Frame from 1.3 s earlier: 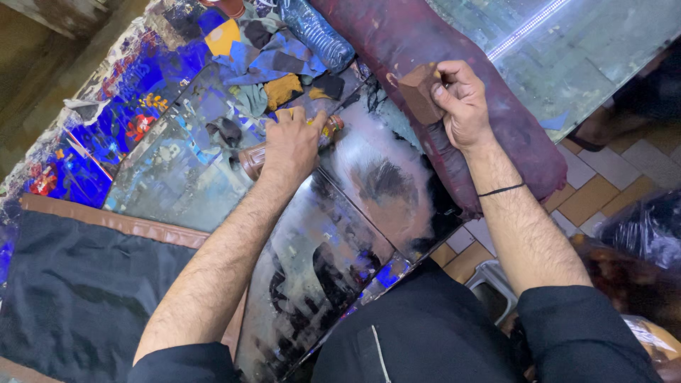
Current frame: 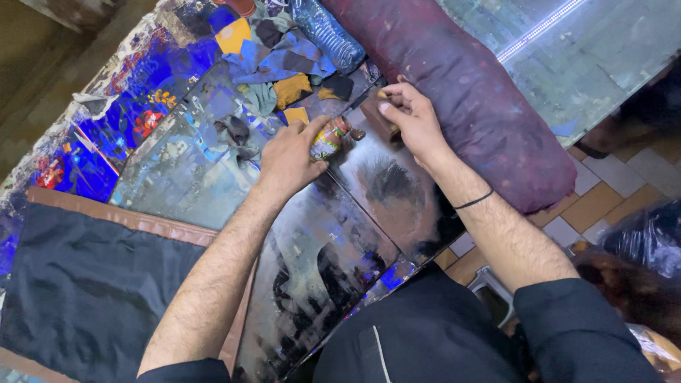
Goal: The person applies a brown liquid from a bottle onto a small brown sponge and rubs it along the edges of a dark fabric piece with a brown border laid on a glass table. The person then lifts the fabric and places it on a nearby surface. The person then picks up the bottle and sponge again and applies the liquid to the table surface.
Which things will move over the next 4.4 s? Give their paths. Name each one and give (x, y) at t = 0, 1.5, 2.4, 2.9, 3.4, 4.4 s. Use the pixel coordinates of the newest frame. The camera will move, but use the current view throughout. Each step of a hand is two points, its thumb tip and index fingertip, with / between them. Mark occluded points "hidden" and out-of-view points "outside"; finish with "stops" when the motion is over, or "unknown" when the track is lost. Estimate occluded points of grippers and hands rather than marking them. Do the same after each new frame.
bottle of brown liquid with yellow label: (319, 147) (263, 68) (204, 117) stops
small brown sponge: (381, 113) (367, 130) (373, 204) (330, 247) (314, 252) (329, 239)
dark fabric piece with brown border: (112, 293) (112, 293) (62, 359) (85, 335) (74, 321) (131, 264)
left hand: (324, 167)/(326, 118) (288, 53)/(229, 53) (159, 265)/(154, 256) (160, 245)/(155, 234) (164, 231)/(162, 225) (79, 253)/(68, 250)
right hand: (382, 106)/(380, 94) (366, 136)/(360, 120) (379, 205)/(369, 194) (335, 251)/(338, 238) (318, 255)/(321, 244) (333, 242)/(337, 233)

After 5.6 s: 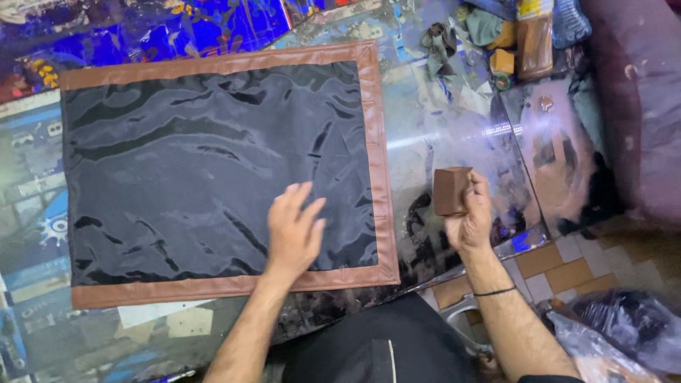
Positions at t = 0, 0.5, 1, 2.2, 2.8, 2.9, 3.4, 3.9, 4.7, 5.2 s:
small brown sponge: (450, 191) (410, 139) (396, 160) (391, 120) (389, 148) (392, 148) (409, 155) (396, 114) (391, 182) (422, 153)
left hand: (319, 225)/(318, 204) (382, 166)/(380, 144) (376, 160)/(376, 149) (376, 164)/(376, 151) (375, 164)/(376, 150) (375, 165)/(375, 152) (377, 165)/(378, 152) (382, 178)/(381, 162) (371, 182)/(371, 166) (370, 189)/(376, 167)
right hand: (468, 192)/(470, 174) (419, 147)/(415, 135) (405, 170)/(392, 165) (401, 128)/(393, 120) (400, 151)/(390, 145) (402, 149)/(393, 143) (423, 156)/(418, 144) (407, 118)/(398, 114) (403, 189)/(390, 184) (428, 153)/(430, 139)

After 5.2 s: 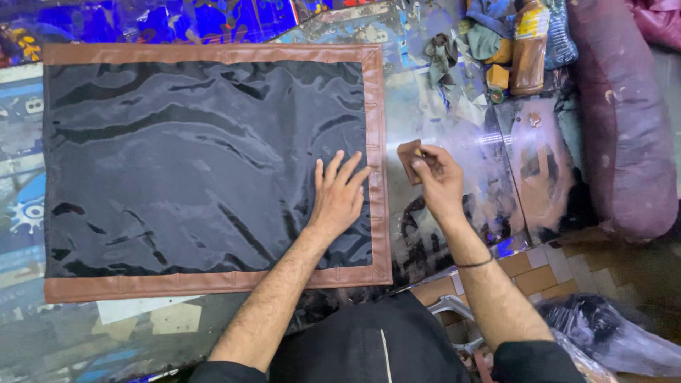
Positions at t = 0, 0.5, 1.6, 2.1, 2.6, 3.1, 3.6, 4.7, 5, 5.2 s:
small brown sponge: (411, 161) (387, 183) (383, 189) (382, 191) (384, 202) (383, 205) (385, 236) (384, 167) (385, 138) (388, 139)
left hand: (359, 192)/(366, 171) (373, 203)/(370, 183) (365, 202)/(368, 188) (369, 214)/(371, 194) (367, 215)/(369, 196) (365, 215)/(370, 198) (368, 223)/(368, 199) (368, 225)/(368, 203) (371, 226)/(371, 204) (372, 227)/(373, 204)
right hand: (417, 161)/(419, 148) (405, 190)/(398, 183) (394, 195)/(385, 189) (401, 191)/(389, 184) (398, 201)/(387, 198) (403, 210)/(387, 207) (398, 238)/(383, 236) (392, 171)/(385, 168) (392, 139)/(386, 136) (393, 144)/(389, 140)

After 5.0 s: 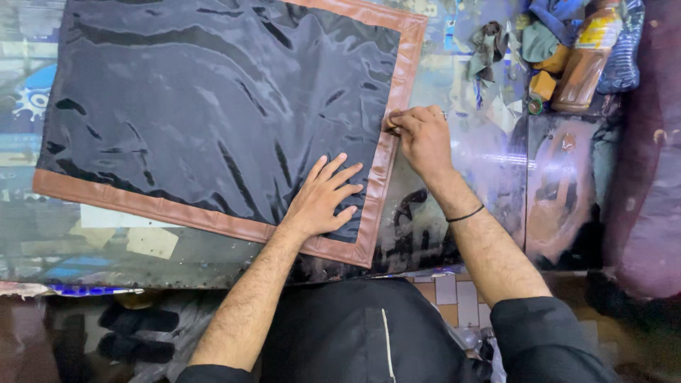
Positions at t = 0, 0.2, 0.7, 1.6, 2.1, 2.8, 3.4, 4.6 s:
small brown sponge: (393, 123) (395, 126) (385, 182) (571, 230) (578, 182) (582, 213) (413, 230) (383, 215)
left hand: (352, 211)/(359, 189) (354, 212)/(361, 190) (361, 211)/(367, 189) (363, 217)/(370, 195) (364, 219)/(371, 198) (361, 215)/(369, 193) (363, 227)/(364, 216) (358, 231)/(359, 218)
right hand: (399, 127)/(394, 122) (399, 133)/(396, 127) (397, 188)/(386, 178) (572, 229)/(574, 220) (582, 189)/(580, 180) (581, 218)/(578, 210) (425, 242)/(428, 224) (393, 221)/(381, 214)

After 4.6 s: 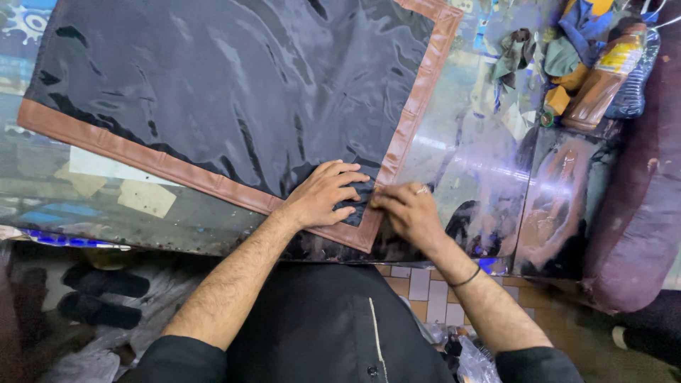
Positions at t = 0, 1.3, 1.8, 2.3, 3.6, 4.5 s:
small brown sponge: (379, 199) (355, 229) (346, 231) (358, 230) (368, 195) (400, 122)
left hand: (351, 213)/(353, 200) (338, 217)/(347, 193) (336, 214)/(343, 190) (336, 216)/(345, 192) (339, 211)/(348, 188) (340, 212)/(350, 188)
right hand: (387, 207)/(378, 198) (363, 239)/(356, 230) (354, 241)/(350, 231) (360, 240)/(359, 233) (375, 208)/(371, 199) (405, 132)/(400, 125)

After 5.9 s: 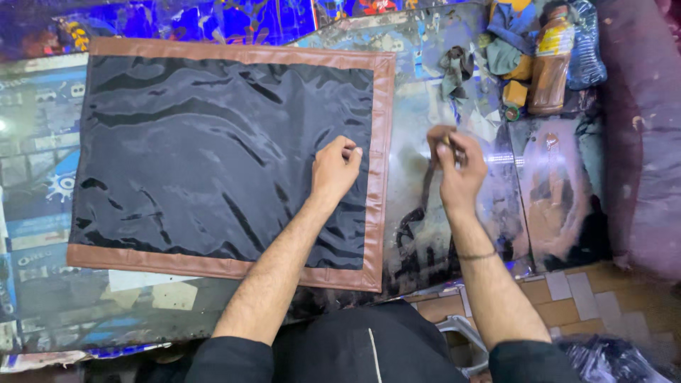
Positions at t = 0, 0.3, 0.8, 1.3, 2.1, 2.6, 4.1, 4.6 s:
small brown sponge: (443, 141) (466, 199) (463, 201) (514, 204) (556, 186) (523, 210) (395, 227) (405, 213)
dark fabric piece with brown border: (232, 163) (232, 163) (218, 170) (283, 137) (232, 131) (242, 134) (241, 151) (241, 151)
left hand: (359, 150)/(352, 148) (348, 92)/(333, 101) (334, 82)/(337, 95) (319, 6)/(320, 10) (172, 215)/(151, 208) (121, 235)/(94, 238) (368, 214)/(386, 207) (367, 212)/(383, 204)
right hand: (443, 148)/(452, 138) (467, 209)/(474, 201) (467, 209)/(476, 200) (514, 214)/(528, 204) (551, 200)/(550, 190) (536, 215)/(539, 208) (401, 237)/(400, 227) (405, 225)/(404, 216)

